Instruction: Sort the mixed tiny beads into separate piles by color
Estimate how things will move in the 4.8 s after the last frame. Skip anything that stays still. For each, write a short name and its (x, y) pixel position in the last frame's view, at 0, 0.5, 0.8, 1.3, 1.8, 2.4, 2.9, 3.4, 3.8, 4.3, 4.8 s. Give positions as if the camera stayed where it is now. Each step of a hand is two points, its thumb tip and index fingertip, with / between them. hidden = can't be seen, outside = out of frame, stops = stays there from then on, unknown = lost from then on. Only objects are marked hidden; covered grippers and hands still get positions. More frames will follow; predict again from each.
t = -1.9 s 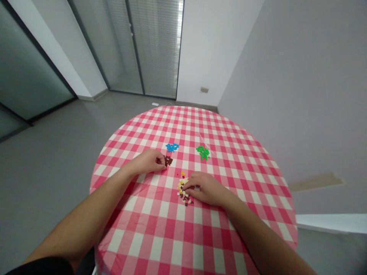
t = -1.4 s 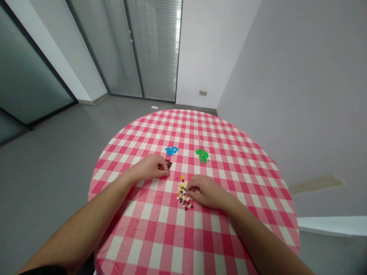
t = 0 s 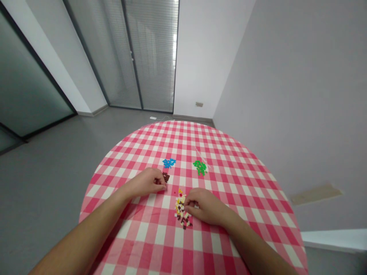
tiny brown bead: hidden hidden hidden hidden hidden hidden hidden (190, 211) (191, 190) (185, 189) (184, 189)
left hand: (166, 187)/(165, 190) (165, 187)/(165, 190) (165, 189)/(165, 192) (167, 194)/(167, 198) (169, 196)/(168, 201) (170, 201)/(169, 206) (167, 197)/(167, 201) (160, 193)/(160, 195) (166, 185)/(166, 188) (184, 190)/(185, 192) (181, 189)/(183, 191)
right hand: (187, 207)/(185, 210) (184, 229)/(183, 211) (185, 215)/(184, 211) (186, 211)/(185, 208) (186, 211)/(184, 208) (190, 192)/(187, 192) (194, 201)/(189, 203) (193, 209)/(189, 212) (192, 194)/(191, 195) (186, 191)/(193, 188) (185, 191)/(193, 188)

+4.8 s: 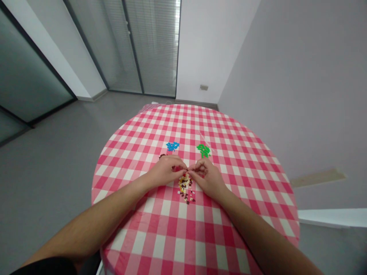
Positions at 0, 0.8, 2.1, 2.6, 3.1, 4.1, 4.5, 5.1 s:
tiny brown bead: (188, 170) (160, 162) hidden hidden hidden hidden hidden hidden
tiny brown bead: hidden hidden (189, 187) (192, 179) (192, 168) (160, 157) (161, 163) (161, 163)
left hand: (185, 170)/(187, 172) (158, 165)/(160, 167) (160, 164)/(162, 166) (160, 161)/(160, 163) (181, 165)/(183, 164) (159, 156)/(160, 158) (159, 165)/(159, 166) (158, 165)/(159, 167)
right hand: (189, 171)/(196, 169) (193, 177)/(192, 177) (193, 187)/(190, 188) (195, 179)/(192, 181) (191, 168)/(199, 166) (192, 172)/(196, 172) (192, 174)/(195, 174) (194, 182)/(191, 182)

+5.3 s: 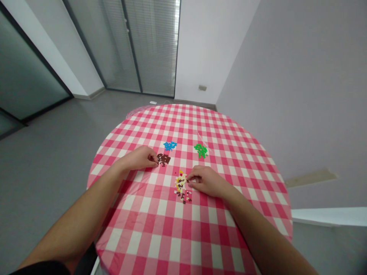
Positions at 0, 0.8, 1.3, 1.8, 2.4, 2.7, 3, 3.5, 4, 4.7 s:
tiny brown bead: hidden (187, 185) (189, 169) (189, 166) (185, 172) (185, 171) (162, 157) (155, 159) hidden hidden
left hand: (156, 165)/(156, 166) (158, 163)/(156, 163) (158, 159)/(156, 161) (180, 167)/(184, 166) (183, 172)/(187, 173) (184, 173)/(186, 174) (162, 158)/(162, 160) (155, 160)/(154, 161) (155, 160)/(155, 160) (158, 157)/(156, 160)
right hand: (190, 182)/(187, 182) (190, 184)/(186, 186) (190, 170)/(189, 172) (190, 167)/(195, 162) (186, 173)/(192, 167) (185, 173)/(190, 166) (191, 167)/(193, 161) (191, 169)/(192, 162) (188, 173)/(187, 173) (189, 179)/(188, 181)

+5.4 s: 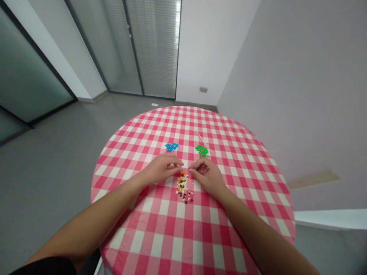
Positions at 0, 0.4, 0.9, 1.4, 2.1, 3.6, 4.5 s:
tiny brown bead: (189, 169) (187, 169) (164, 150) (157, 157) hidden hidden hidden
tiny brown bead: hidden hidden hidden hidden (183, 178) (188, 170) (186, 171)
left hand: (181, 167)/(183, 167) (185, 170)/(187, 172) (164, 152)/(164, 152) (156, 159)/(157, 159) (156, 159)/(157, 159) (179, 165)/(180, 166) (184, 171)/(187, 174)
right hand: (190, 169)/(195, 169) (187, 171)/(196, 170) (192, 167)/(197, 168) (193, 168)/(197, 170) (187, 179)/(183, 181) (188, 172)/(188, 172) (186, 173)/(194, 172)

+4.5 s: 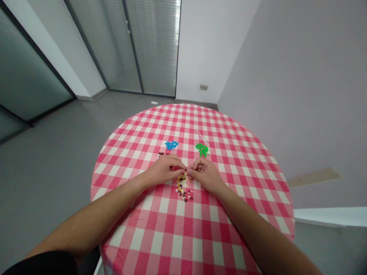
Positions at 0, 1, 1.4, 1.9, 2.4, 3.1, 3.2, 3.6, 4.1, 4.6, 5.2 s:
tiny brown bead: (186, 170) (157, 156) hidden hidden hidden hidden hidden hidden hidden hidden hidden
tiny brown bead: hidden hidden hidden (183, 195) (188, 170) (187, 170) (187, 170) (187, 173) (158, 155) (159, 156) hidden
left hand: (184, 170)/(187, 172) (155, 157)/(156, 159) (157, 156)/(157, 159) (160, 154)/(157, 157) (180, 165)/(180, 166) (185, 170)/(189, 170) (185, 170)/(189, 170) (184, 172)/(186, 173) (156, 156)/(157, 156) (158, 157)/(158, 158) (162, 151)/(159, 154)
right hand: (186, 171)/(194, 170) (187, 176)/(188, 176) (191, 194)/(188, 193) (186, 198)/(183, 199) (188, 173)/(187, 170) (187, 171)/(191, 163) (187, 171)/(190, 162) (188, 171)/(186, 161) (193, 168)/(189, 163) (190, 178)/(184, 178) (187, 180)/(183, 182)

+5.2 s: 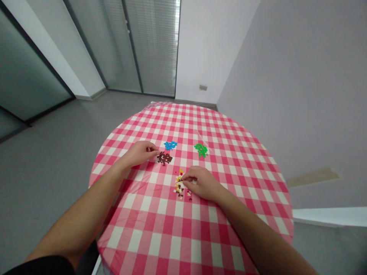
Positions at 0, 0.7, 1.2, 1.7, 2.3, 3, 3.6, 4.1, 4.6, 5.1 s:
tiny brown bead: hidden (181, 179) (182, 181) (182, 181) (186, 168) (187, 166) (181, 162) (156, 153) stops
left hand: (160, 152)/(158, 155) (169, 159)/(168, 163) (170, 161)/(168, 166) (170, 161)/(168, 166) (186, 171)/(187, 172) (186, 169)/(187, 172) (178, 162)/(180, 165) (155, 154)/(155, 156) stops
right hand: (186, 181)/(182, 183) (186, 182)/(181, 183) (186, 183)/(184, 186) (184, 183)/(184, 186) (189, 171)/(187, 161) (190, 169)/(187, 156) (189, 169)/(190, 156) (193, 167)/(190, 162) (185, 174)/(183, 175) (190, 180)/(185, 183)

